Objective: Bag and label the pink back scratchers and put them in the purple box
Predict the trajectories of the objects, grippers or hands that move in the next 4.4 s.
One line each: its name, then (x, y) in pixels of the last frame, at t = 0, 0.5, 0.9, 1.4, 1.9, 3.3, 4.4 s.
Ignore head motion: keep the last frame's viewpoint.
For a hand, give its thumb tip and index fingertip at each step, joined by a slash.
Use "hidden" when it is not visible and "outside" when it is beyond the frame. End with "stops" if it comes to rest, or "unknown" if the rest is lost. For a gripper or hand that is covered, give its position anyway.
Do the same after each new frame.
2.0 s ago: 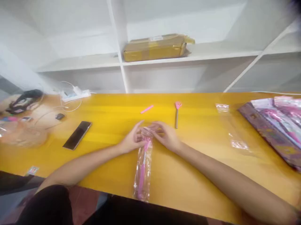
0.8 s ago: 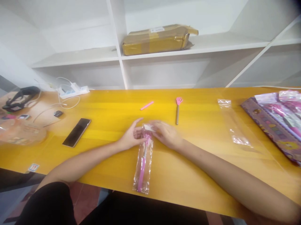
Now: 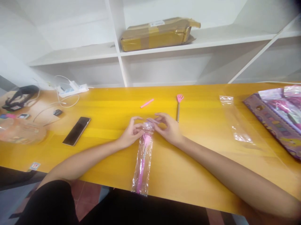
pink back scratcher in clear bag: (143, 161) (140, 166) (141, 167) (138, 171) stops
small purple label: (150, 124) (153, 122) (153, 121) (153, 121) (149, 126) (145, 128) (143, 130)
left hand: (145, 131)/(142, 121) (146, 130)/(146, 124) (145, 129)/(147, 129) (144, 127)/(141, 130) (145, 126)/(141, 123) (143, 125)/(144, 123) (143, 125)/(145, 122)
right hand: (153, 124)/(154, 116) (156, 122)/(157, 114) (155, 122)/(158, 113) (155, 122)/(157, 114) (152, 129)/(156, 120) (149, 131)/(152, 122) (147, 130)/(149, 122)

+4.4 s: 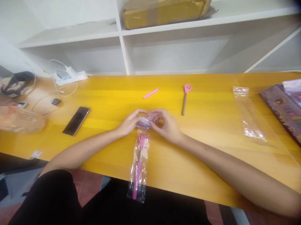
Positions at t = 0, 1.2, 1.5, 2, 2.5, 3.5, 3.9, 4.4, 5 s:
pink back scratcher in clear bag: (139, 162) (140, 162) (140, 164) (139, 163) (142, 154) stops
small purple label: (144, 122) (144, 127) (142, 128) (145, 128) (146, 119) stops
left hand: (145, 116)/(147, 114) (144, 114)/(146, 112) (144, 114)/(147, 112) (144, 115)/(147, 112) (149, 122)/(149, 116) stops
right hand: (149, 122)/(151, 113) (150, 126)/(145, 116) (151, 130)/(144, 123) (151, 122)/(151, 112) (152, 121)/(153, 113) (156, 126)/(146, 123) (157, 127)/(147, 124) (154, 125)/(148, 124) (154, 125)/(149, 124)

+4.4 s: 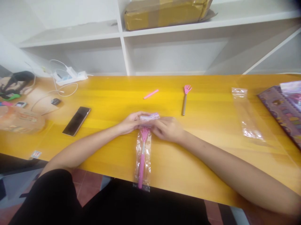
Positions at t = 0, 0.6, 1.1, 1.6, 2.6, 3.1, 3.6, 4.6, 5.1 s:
pink back scratcher in clear bag: (143, 156) (143, 155) (143, 155) (144, 153) outside hidden hidden hidden hidden
telescopic back scratcher with pink claw: (185, 100) (185, 100) (185, 100) (185, 100) (185, 100) (185, 100) (185, 100) (188, 85) (190, 90)
left hand: (149, 121)/(151, 115) (148, 122)/(151, 116) (149, 122)/(152, 116) (148, 122)/(148, 114) (140, 111)/(141, 107) (141, 113)/(143, 109) (142, 97)/(142, 95) (148, 98)/(150, 98) (151, 98)/(153, 98)
right hand: (154, 125)/(148, 124) (154, 125)/(149, 124) (156, 124)/(151, 126) (156, 125)/(156, 130) outside outside unknown

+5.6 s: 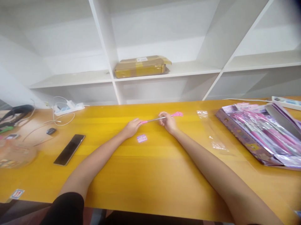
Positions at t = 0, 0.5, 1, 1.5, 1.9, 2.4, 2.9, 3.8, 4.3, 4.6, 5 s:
telescopic back scratcher with pink claw: (163, 117) (163, 119) (162, 117) (166, 120) (163, 123) (157, 127) (156, 128) (155, 119) (153, 119) (152, 118) (152, 115)
left hand: (143, 124)/(146, 122) (142, 124)/(146, 121) (142, 122)/(146, 120) (144, 126)/(149, 123) (144, 127)/(149, 124) (144, 129)/(151, 127) (146, 129)/(151, 128) (148, 123)/(145, 123) (146, 122)/(141, 123) (146, 121)/(141, 121) (143, 119)/(140, 119)
right hand: (162, 112)/(161, 116) (160, 113)/(158, 117) (184, 100)/(177, 106) (177, 101)/(171, 109) (166, 106)/(163, 113) (157, 114)/(155, 120) (157, 114)/(155, 118) (159, 113)/(155, 109) (157, 115)/(149, 104) (159, 114)/(149, 102) (166, 114)/(156, 99)

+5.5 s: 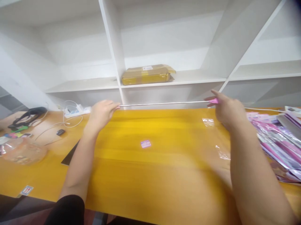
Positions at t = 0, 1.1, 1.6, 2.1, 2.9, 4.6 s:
pink handle sleeve: (111, 107) (103, 102) (103, 101) (136, 103) (134, 109) (91, 98)
telescopic back scratcher with pink claw: (166, 103) (175, 101) (178, 100) (160, 101) (155, 109) (175, 96)
left hand: (121, 107)/(121, 107) (109, 103)/(110, 102) (108, 101)/(110, 100) (140, 104)/(140, 104) (137, 110)/(140, 108) (99, 99)/(100, 98)
right hand: (216, 106)/(210, 90) (241, 107)/(231, 98) (247, 108)/(234, 96) (182, 108)/(178, 96) (171, 111)/(165, 102) (254, 101)/(242, 88)

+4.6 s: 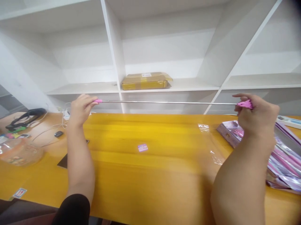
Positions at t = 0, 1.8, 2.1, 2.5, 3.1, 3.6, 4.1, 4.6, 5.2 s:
pink handle sleeve: (93, 101) (99, 101) (141, 110) (139, 112) (134, 112) (130, 112) (133, 112) (129, 110) (94, 101)
telescopic back scratcher with pink claw: (171, 103) (180, 103) (157, 109) (156, 112) (153, 113) (151, 114) (152, 112) (149, 110) (168, 104)
left hand: (100, 102)/(101, 102) (107, 101)/(108, 100) (143, 111)/(148, 110) (142, 112)/(145, 111) (141, 114)/(142, 113) (136, 114)/(139, 114) (137, 114)/(138, 115) (133, 112)/(133, 114) (98, 103)/(95, 107)
right hand: (244, 109)/(233, 97) (247, 103)/(249, 102) (171, 108)/(170, 108) (169, 112)/(168, 110) (164, 113)/(164, 113) (162, 113)/(162, 114) (166, 115)/(164, 111) (168, 115)/(164, 110) (234, 112)/(226, 105)

